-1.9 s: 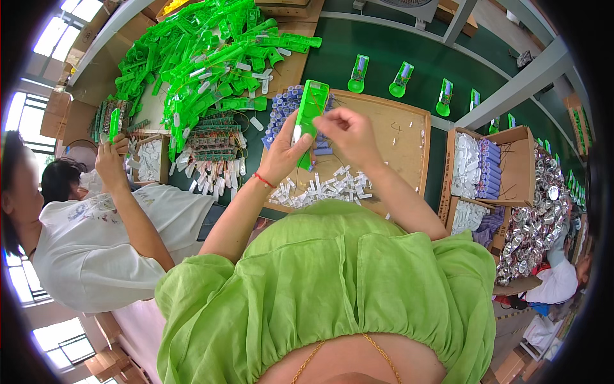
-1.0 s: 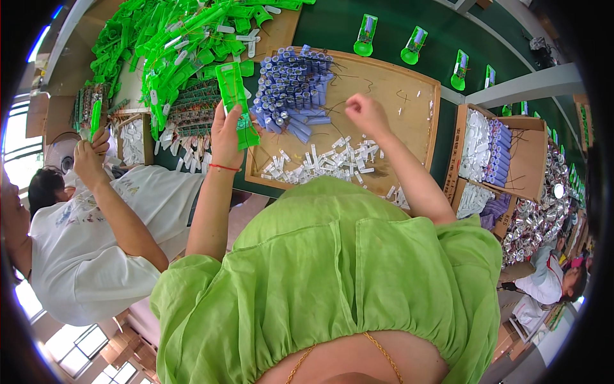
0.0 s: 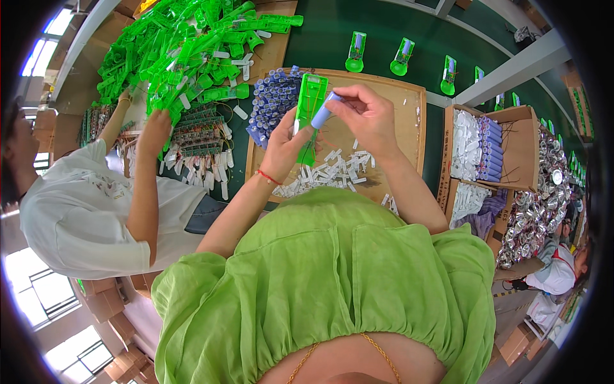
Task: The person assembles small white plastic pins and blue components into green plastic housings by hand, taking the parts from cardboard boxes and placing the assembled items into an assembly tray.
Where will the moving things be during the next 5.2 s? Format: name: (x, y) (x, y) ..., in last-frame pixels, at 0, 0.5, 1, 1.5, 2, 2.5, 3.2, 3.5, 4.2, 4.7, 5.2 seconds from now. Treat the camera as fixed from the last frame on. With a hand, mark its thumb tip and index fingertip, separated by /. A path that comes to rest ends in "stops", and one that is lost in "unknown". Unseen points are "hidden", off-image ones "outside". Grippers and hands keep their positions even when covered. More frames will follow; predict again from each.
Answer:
green plastic housing: (310, 113) (310, 134) (280, 149) (289, 143) (317, 125) (311, 124) (309, 75) (347, 40) stops
green plastic housing: (223, 93) (223, 93) (223, 93) (223, 93) (223, 93) (223, 93) (223, 93) (223, 93) (223, 93) (216, 85) (215, 107)
blue cylindrical battery: (325, 110) (311, 119) (279, 137) (290, 127) (322, 117) (321, 113) (309, 65) (347, 32) stops
small white plastic pin: hidden hidden hidden (344, 134) (330, 104) (326, 98) hidden hidden hidden hidden hidden
left hand: (311, 128)/(311, 108) (312, 135)/(317, 123) (289, 146)/(292, 147) (294, 139)/(298, 137) (325, 133)/(325, 119) (321, 127)/(321, 115) (290, 81)/(291, 76) (226, 116)/(219, 108) (242, 108)/(238, 99) (219, 97)/(217, 95) (223, 136)/(217, 126)
right hand: (332, 105)/(336, 95) (311, 124)/(323, 113) (344, 136)/(346, 126) (348, 136)/(350, 134) (338, 107)/(336, 107) (329, 94)/(335, 90) (324, 99)/(329, 102) (357, 53)/(360, 57) (362, 96)/(362, 94) (331, 115)/(332, 114) (244, 114)/(238, 105)

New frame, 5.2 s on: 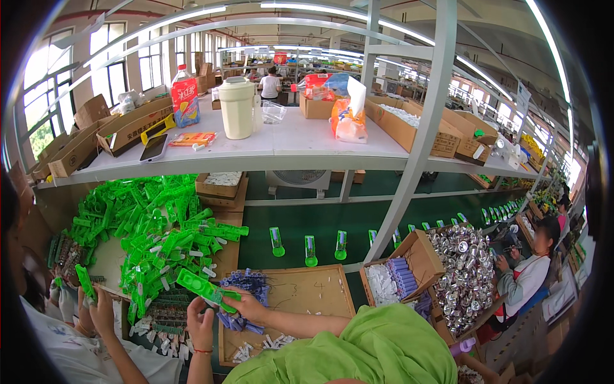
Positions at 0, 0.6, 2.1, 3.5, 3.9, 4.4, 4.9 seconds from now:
green plastic housing: (206, 290) (239, 292) (277, 317) (289, 324) (262, 297) (259, 291) (251, 296)
left hand: (212, 310)/(207, 303) (253, 305)/(246, 289) (287, 335)/(280, 319) (292, 347)/(283, 340) (273, 314)/(263, 292) (260, 300)/(255, 284) (254, 301)/(251, 293)
right hand: (226, 297)/(220, 291) (292, 270)/(273, 268) (288, 307)/(281, 296) (289, 293)/(285, 318) (299, 267)/(287, 274) (265, 292)/(267, 288) (259, 311)/(265, 311)

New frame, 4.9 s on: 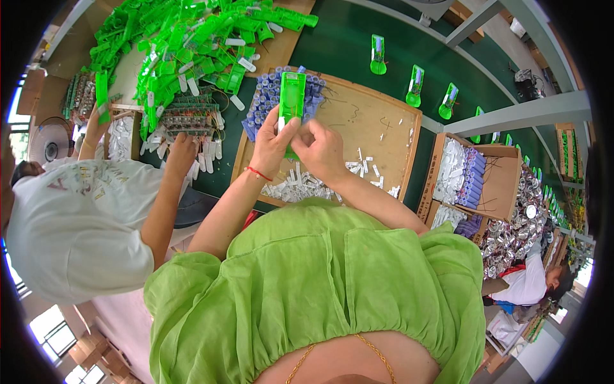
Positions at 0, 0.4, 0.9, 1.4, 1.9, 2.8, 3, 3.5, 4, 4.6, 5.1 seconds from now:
green plastic housing: (292, 110) (253, 120) (308, 116) (330, 146) (297, 151) (330, 147) (334, 151) (321, 104) (348, 54) (361, 57) (361, 57)
green plastic housing: hidden hidden hidden hidden hidden hidden hidden hidden (220, 81) (230, 63) (302, 88)
blue cylindrical battery: hidden hidden (342, 119) (339, 139) (299, 134) (335, 138) (340, 141) (321, 88) (350, 46) (363, 50) (363, 50)
small white plastic pin: hidden hidden hidden hidden hidden (348, 125) (338, 121) (320, 75) hidden hidden hidden
left hand: (294, 120)/(293, 105) (256, 129)/(257, 120) (309, 129)/(308, 110) (323, 140)/(330, 133) (291, 143)/(294, 147) (325, 147)/(325, 140) (335, 154)/(331, 146) (325, 101)/(323, 101) (239, 94)/(225, 85) (204, 64)/(208, 55) (314, 107)/(319, 87)
right hand: (296, 137)/(304, 139) (318, 144)/(323, 132) (346, 116)/(352, 105) (334, 126)/(345, 120) (353, 151)/(360, 140) (357, 133)/(355, 129) (345, 126)/(347, 123) (336, 131)/(335, 134) (350, 66)/(361, 69) (285, 102)/(294, 65) (296, 146)/(293, 113)

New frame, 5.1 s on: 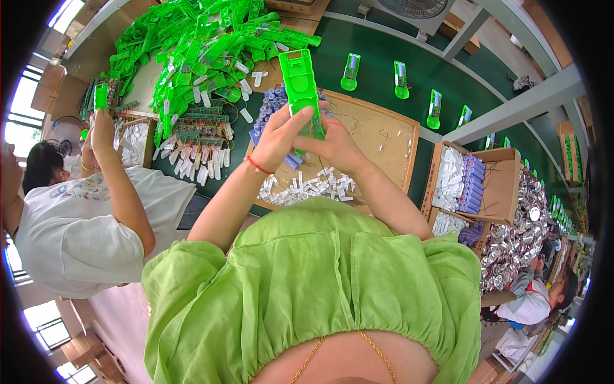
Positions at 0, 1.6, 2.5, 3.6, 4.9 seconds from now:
green plastic housing: (302, 96) (325, 165) (334, 153) (311, 133) (320, 144)
left hand: (311, 111)/(317, 95) (316, 194)/(314, 180) (329, 187)/(330, 139) (315, 142)/(316, 129) (320, 156)/(324, 141)
right hand: (295, 146)/(295, 119) (341, 126)/(327, 157) (369, 100)/(344, 115) (308, 155)/(316, 157) (329, 131)/(337, 127)

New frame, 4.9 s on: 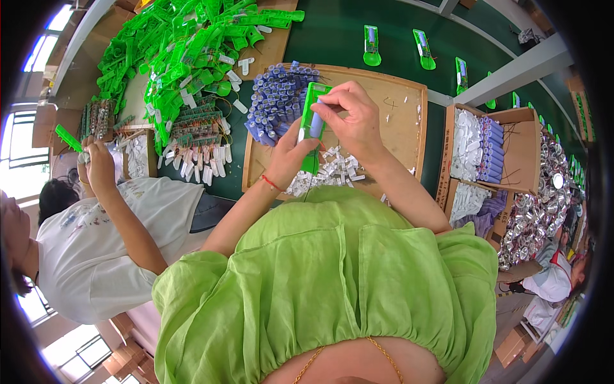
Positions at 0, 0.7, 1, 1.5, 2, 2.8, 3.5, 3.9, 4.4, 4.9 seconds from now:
green plastic housing: (313, 125) (286, 135) (304, 136) (309, 139) (315, 150) (345, 41) (352, 42) stops
green plastic housing: hidden hidden hidden hidden hidden (196, 45) (249, 40) (253, 62) (249, 91) (284, 80)
blue cylindrical battery: (318, 119) (288, 116) (308, 117) (312, 124) (322, 133) (342, 28) (354, 34) stops
small white plastic pin: hidden hidden (372, 149) (348, 117) (329, 118) hidden hidden hidden hidden hidden
left hand: (315, 138)/(318, 121) (286, 123)/(292, 128) (305, 125)/(309, 130) (313, 135)/(315, 132) (325, 148)/(321, 146) (209, 53)/(193, 43) (261, 38)/(258, 40) (257, 78)/(244, 61) (271, 107)/(253, 82) (302, 110)/(275, 78)
right hand: (317, 110)/(325, 104) (373, 141)/(380, 134) (371, 159)/(378, 151) (355, 126)/(354, 121) (335, 116)/(342, 106) (351, 51)/(359, 57) (280, 122)/(275, 100) (334, 121)/(328, 114) (355, 118)/(358, 119) (332, 95)/(346, 84)

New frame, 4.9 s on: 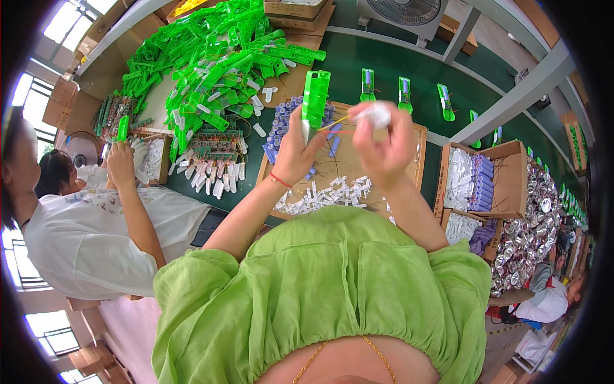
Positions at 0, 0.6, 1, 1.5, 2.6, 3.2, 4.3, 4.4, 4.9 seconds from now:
green plastic housing: (314, 108) (340, 145) (342, 153) (334, 157) (324, 124) (330, 141) (320, 134) (327, 137) (324, 166)
blue cylindrical battery: hidden hidden hidden hidden hidden hidden (338, 122) (337, 125) (331, 151)
left hand: (325, 135)/(307, 105) (341, 171)/(335, 146) (330, 178)/(330, 167) (318, 177)/(317, 165) (323, 134)/(324, 118) (326, 155)/(332, 147) (322, 142)/(323, 133) (329, 145)/(330, 134) (325, 163)/(329, 154)
right hand: (358, 120)/(370, 112) (345, 107)/(354, 80) (363, 99)/(337, 133) (355, 113)/(329, 138) (328, 140)/(332, 146) (370, 98)/(353, 112) (341, 120)/(350, 110) (337, 126)/(349, 115) (329, 153)/(337, 136)

